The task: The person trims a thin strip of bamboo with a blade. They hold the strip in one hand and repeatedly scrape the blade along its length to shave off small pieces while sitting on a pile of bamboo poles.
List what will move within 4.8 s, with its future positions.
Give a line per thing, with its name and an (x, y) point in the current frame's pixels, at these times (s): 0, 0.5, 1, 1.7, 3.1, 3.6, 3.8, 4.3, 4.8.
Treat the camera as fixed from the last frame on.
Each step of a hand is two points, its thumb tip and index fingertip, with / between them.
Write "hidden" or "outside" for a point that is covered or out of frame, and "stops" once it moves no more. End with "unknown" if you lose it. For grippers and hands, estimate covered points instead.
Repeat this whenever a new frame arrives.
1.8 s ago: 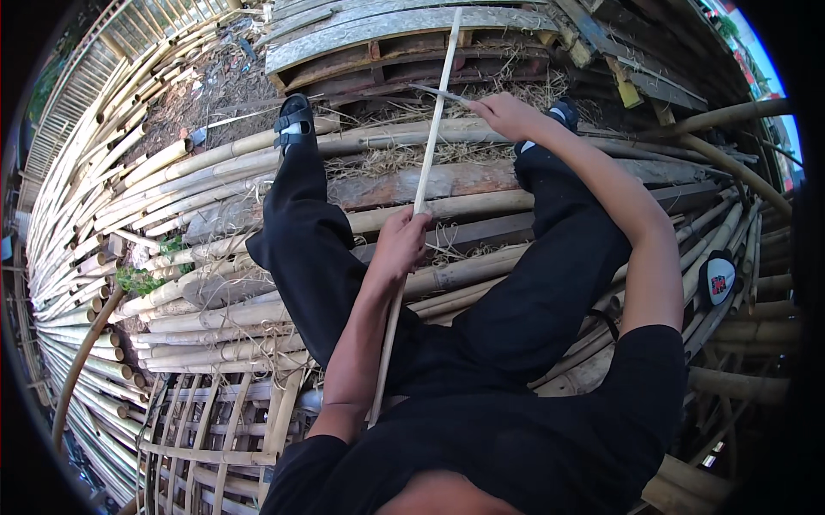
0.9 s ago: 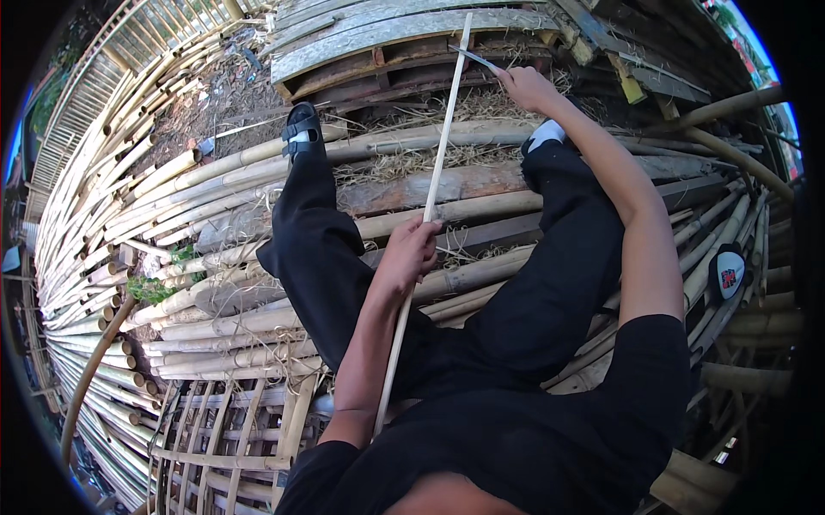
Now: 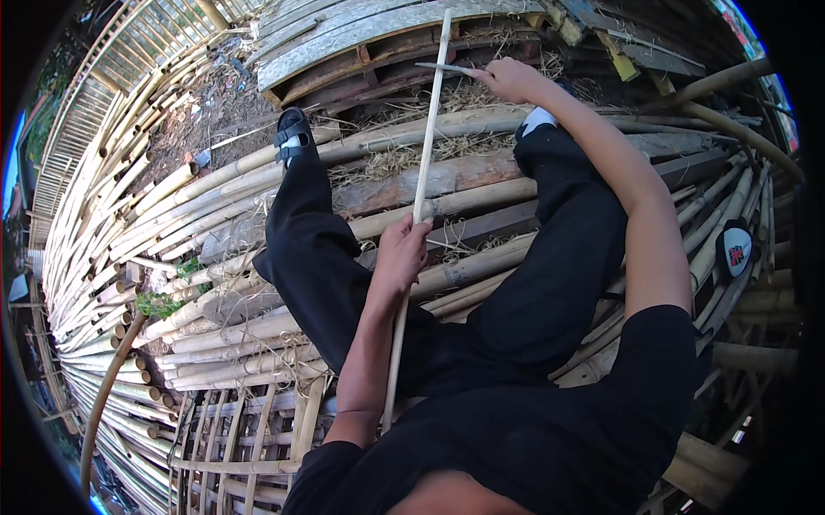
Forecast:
thin bamboo strip: (418, 214) (415, 214) (403, 205) (416, 202) (426, 197) (410, 200) (406, 208) (409, 205) (413, 215)
knife with dark handle: (464, 71) (448, 84) (529, 61) (531, 85) (446, 62) (420, 158) (447, 105) (436, 128) (436, 136)
left hand: (432, 222)/(427, 235) (430, 215)/(427, 226) (407, 210)/(407, 228) (421, 206)/(427, 226) (431, 194)/(447, 208) (422, 195)/(429, 210) stops
right hand: (475, 69)/(501, 86) (453, 83)/(485, 87) (525, 68)/(545, 81) (524, 103)/(542, 110) (436, 76)/(451, 94) (431, 158)/(448, 155) (451, 125)/(468, 130) (447, 125)/(462, 133) (441, 138)/(464, 142)

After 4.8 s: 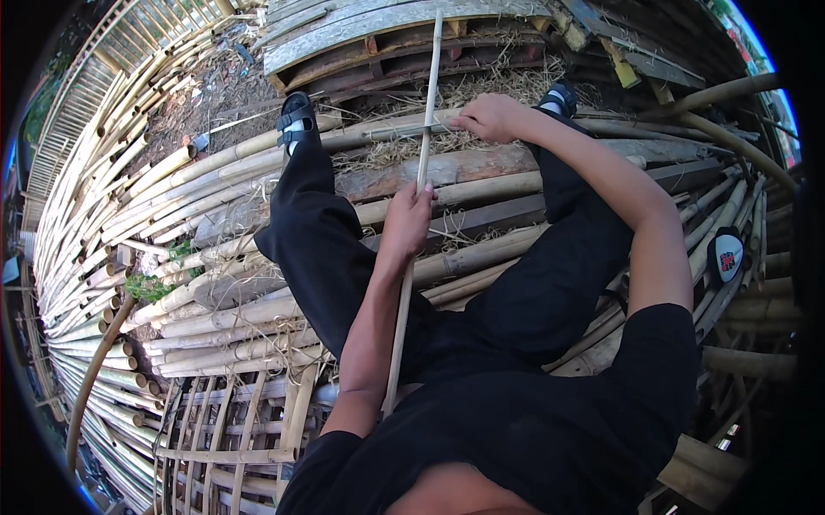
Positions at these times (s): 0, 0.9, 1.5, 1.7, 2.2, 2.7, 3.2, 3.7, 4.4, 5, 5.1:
thin bamboo strip: (419, 200) (418, 197) (415, 191) (412, 190) (415, 194) (413, 193) (414, 195) (407, 187) (431, 193) stops
knife with dark handle: (445, 125) (458, 78) (445, 100) (444, 84) (438, 86) (441, 80) (447, 78) (541, 50) (509, 54) (466, 65) (460, 66)
left hand: (428, 184)/(432, 198) (430, 192)/(432, 207) (421, 187)/(429, 206) (418, 189)/(426, 206) (421, 189)/(428, 207) (419, 188)/(424, 205) (419, 187)/(423, 204) (407, 186)/(412, 203) (438, 187)/(446, 205) (455, 189)/(451, 201) (457, 189)/(450, 197)
right hand: (450, 126)/(472, 133) (465, 80)/(484, 89) (454, 96)/(472, 107) (456, 86)/(469, 98) (451, 88)/(468, 99) (449, 89)/(466, 100) (459, 90)/(476, 98) (539, 53)/(555, 69) (494, 64)/(503, 81) (452, 77)/(474, 92) (448, 81)/(473, 95)

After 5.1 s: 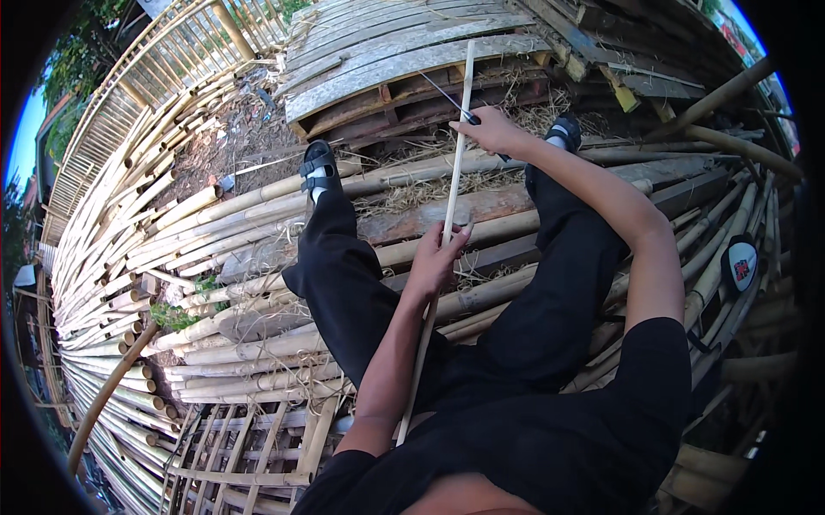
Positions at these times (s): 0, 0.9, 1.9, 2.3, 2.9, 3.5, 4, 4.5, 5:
thin bamboo strip: (447, 234) (437, 246) (432, 244) (430, 242) (428, 249) (438, 242) (428, 243) (434, 242) (435, 241)
knife with dark handle: (464, 112) (453, 178) (517, 97) (467, 142) (454, 159) (489, 108) (455, 129) (554, 41) (470, 132)
left hand: (467, 229)/(462, 237) (447, 223)/(445, 232) (442, 219)/(440, 237) (441, 217)/(437, 231) (438, 222)/(433, 235) (450, 212)/(443, 226) (434, 215)/(434, 235) (450, 224)/(441, 244) (441, 221)/(446, 242)
right hand: (454, 127)/(478, 138) (464, 184)/(486, 185) (525, 103)/(541, 112) (477, 145)/(493, 150) (465, 162)/(481, 163) (493, 110)/(508, 111) (457, 133)/(476, 160) (542, 58)/(553, 66) (482, 134)/(495, 138)

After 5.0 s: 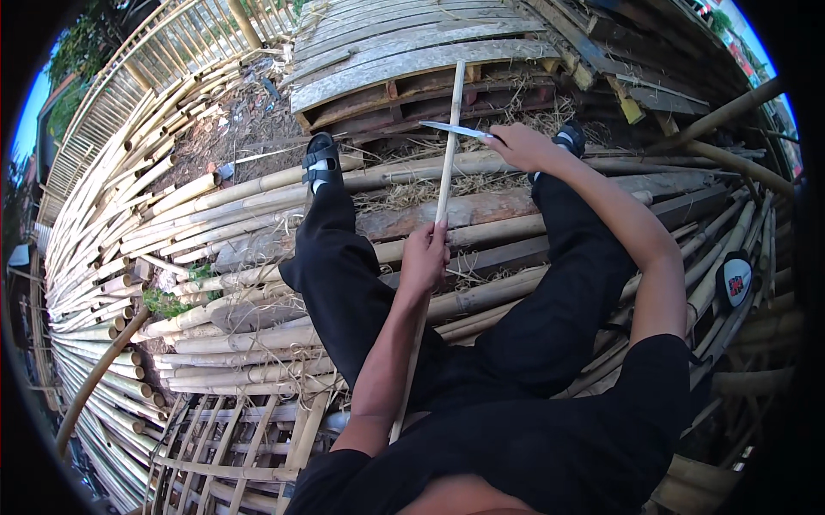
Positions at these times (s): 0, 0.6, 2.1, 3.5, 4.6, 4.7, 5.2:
thin bamboo strip: (436, 241) (438, 242) (432, 249) (418, 219) (439, 245) stops
knife with dark handle: (476, 134) (513, 85) (527, 166) (460, 80) (501, 124) (508, 137) (477, 178)
left hand: (442, 221)/(446, 242) (448, 225)/(447, 244) (447, 237)/(439, 235) (433, 167)/(441, 178) (450, 240)/(450, 250) stops
right hand: (488, 137)/(500, 141) (513, 91)/(527, 104) (530, 180)/(537, 169) (450, 85)/(442, 102) (503, 135)/(519, 139) (508, 148)/(520, 149) (484, 189)/(493, 184)

